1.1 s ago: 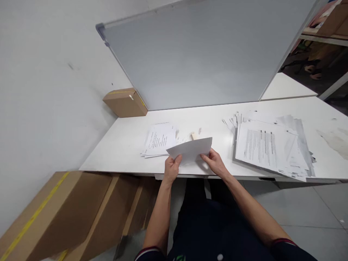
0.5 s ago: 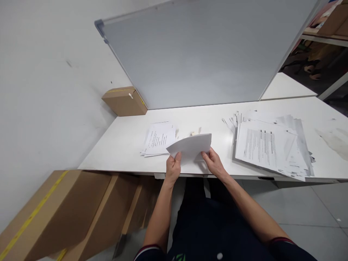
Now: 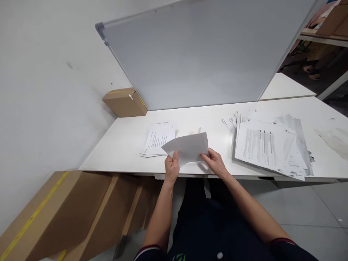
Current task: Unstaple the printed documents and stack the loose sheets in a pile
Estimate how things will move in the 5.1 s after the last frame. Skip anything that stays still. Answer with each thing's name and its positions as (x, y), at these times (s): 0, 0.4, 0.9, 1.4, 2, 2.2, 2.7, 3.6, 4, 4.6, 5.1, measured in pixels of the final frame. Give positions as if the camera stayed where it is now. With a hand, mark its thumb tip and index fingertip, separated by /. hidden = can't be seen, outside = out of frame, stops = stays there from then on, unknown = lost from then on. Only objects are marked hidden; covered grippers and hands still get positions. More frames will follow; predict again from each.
blank-faced white paper set: (186, 147) (193, 151) (203, 159) (217, 163) (216, 163) (228, 160) (263, 142) stops
printed document set with title page: (160, 138) (160, 138) (160, 138) (160, 138) (160, 138) (160, 138) (160, 138) (190, 155) (188, 153) (192, 153) (191, 159)
left hand: (177, 152)/(180, 149) (182, 154)/(186, 150) (190, 157)/(195, 156) (191, 151)/(192, 143) (191, 151)/(195, 142) (192, 150)/(194, 142) (172, 155)/(168, 149) (201, 173)/(203, 170) (193, 157)/(193, 157) (191, 158)/(192, 160) (174, 160)/(174, 161)
right hand: (202, 154)/(200, 152) (207, 155)/(203, 153) (216, 160)/(214, 161) (225, 162)/(223, 163) (224, 162)/(222, 163) (239, 161)/(238, 160) (279, 144)/(289, 140) (201, 160)/(196, 161) (196, 167)/(192, 156) (201, 159)/(197, 158) (206, 158)/(200, 157)

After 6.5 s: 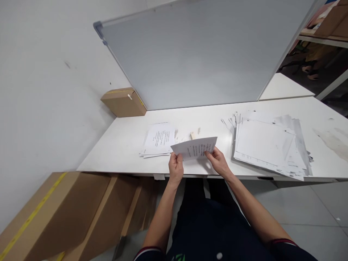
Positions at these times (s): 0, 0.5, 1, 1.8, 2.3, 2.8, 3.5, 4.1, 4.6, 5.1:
printed document set with title page: (195, 149) (203, 161) (214, 164) (215, 161) (228, 173) (242, 162) (265, 144) stops
printed document set with short text lines: (160, 138) (160, 138) (160, 138) (160, 138) (160, 138) (160, 138) (161, 139) (173, 143) (187, 157) (189, 156)
left hand: (181, 155)/(182, 154) (190, 162)/(190, 167) (190, 155)/(191, 154) (189, 152)/(195, 144) (187, 151)/(188, 144) (166, 152)/(161, 146) (161, 151)/(162, 149) (172, 158)/(172, 163) (189, 160)/(191, 164) (189, 162)/(190, 163)
right hand: (206, 152)/(203, 148) (215, 161)/(216, 163) (223, 164)/(222, 166) (223, 162)/(222, 163) (240, 170)/(237, 169) unknown

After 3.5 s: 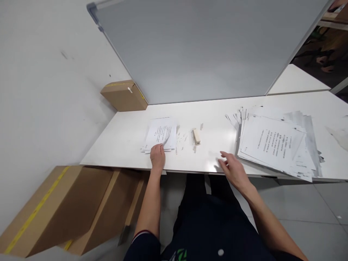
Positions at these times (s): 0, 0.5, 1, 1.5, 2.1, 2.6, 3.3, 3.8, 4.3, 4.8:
printed document set with short text lines: (162, 135) (174, 139) (189, 154) (191, 154) (189, 156) (192, 154) (198, 145) (199, 147) (197, 143) (196, 145)
left hand: (162, 147)/(164, 145) (174, 155)/(173, 160) (190, 157)/(193, 161) (190, 159)/(192, 160) (176, 164)/(175, 167) (177, 159)/(169, 150) (180, 154)/(179, 151) (184, 153)/(186, 153) stops
right hand: (220, 161)/(219, 152) (209, 159)/(205, 155) (197, 164)/(193, 156) (199, 159)/(196, 156) (205, 155)/(201, 159) (204, 156)/(200, 155) (215, 149)/(211, 144) (211, 149)/(209, 146) stops

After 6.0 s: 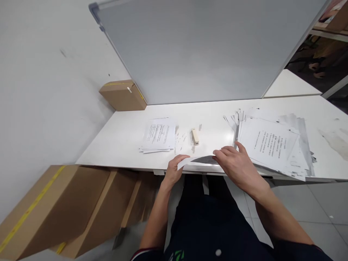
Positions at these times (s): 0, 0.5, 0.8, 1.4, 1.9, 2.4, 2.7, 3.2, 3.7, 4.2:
printed document set with short text lines: (198, 160) (216, 166) (216, 161) (216, 162) (262, 140) (266, 143) stops
dense-text document with emblem cover: (159, 133) (159, 133) (159, 133) (159, 133) (159, 133) (159, 133) (159, 133) (163, 135) (181, 146) (183, 160)
left hand: (185, 161)/(190, 158) (186, 152)/(187, 148) (191, 147)/(195, 139) (190, 148)/(196, 139) (170, 147)/(168, 142) (167, 148)/(165, 143) (166, 147)/(167, 146) (158, 144)/(160, 146) (165, 164)/(164, 167) (162, 171)/(168, 175)
right hand: (221, 158)/(218, 160) (227, 162)/(227, 166) (228, 160)/(226, 162) (228, 161)/(226, 164) (277, 145)/(277, 147) (244, 154)/(246, 147) (210, 165)/(207, 160) (207, 164)/(205, 161) (195, 158)/(191, 163) (198, 161)/(201, 168)

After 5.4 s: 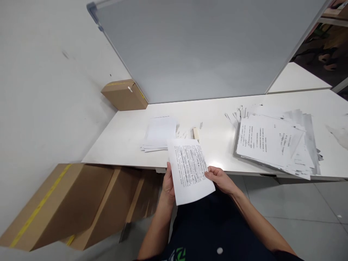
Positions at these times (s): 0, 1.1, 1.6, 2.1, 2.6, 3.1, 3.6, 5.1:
dense-text document with emblem cover: (190, 170) (192, 167) (195, 169) (194, 160) (190, 156) (194, 158) (185, 161) (197, 154)
left hand: (170, 162)/(185, 159) (173, 160)/(183, 159) (185, 166)/(183, 162) (185, 161)/(177, 152) (199, 164)/(195, 157) (194, 163)/(195, 163) (172, 161)/(174, 157) (183, 155)/(183, 148)
right hand: (206, 172)/(207, 176) (207, 169)/(204, 170) (205, 166)/(203, 162) (205, 164)/(200, 160) (196, 169)/(199, 151) (197, 170)/(197, 153) (238, 148)/(236, 145) (212, 151)/(208, 148)

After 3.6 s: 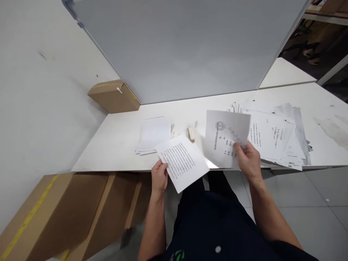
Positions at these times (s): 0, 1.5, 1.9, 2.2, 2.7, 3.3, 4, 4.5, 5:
dense-text document with emblem cover: (182, 162) (194, 154) (195, 149) (192, 150) (192, 148) (211, 168) (211, 159) (211, 157) (213, 162)
left hand: (168, 163)/(170, 159) (179, 156)/(179, 149) (178, 154)/(180, 149) (180, 152)/(177, 145) (175, 151)/(178, 150) (189, 158)/(188, 164) (188, 145)/(190, 136) (188, 146)/(192, 138) (187, 147)/(190, 137)
right hand: (234, 146)/(232, 142) (208, 150)/(205, 147) (207, 149)/(204, 145) (207, 149)/(203, 146) (206, 148)/(203, 145) (221, 163)/(223, 168) (221, 156)/(225, 162) (221, 156)/(225, 161) (226, 159)/(229, 164)

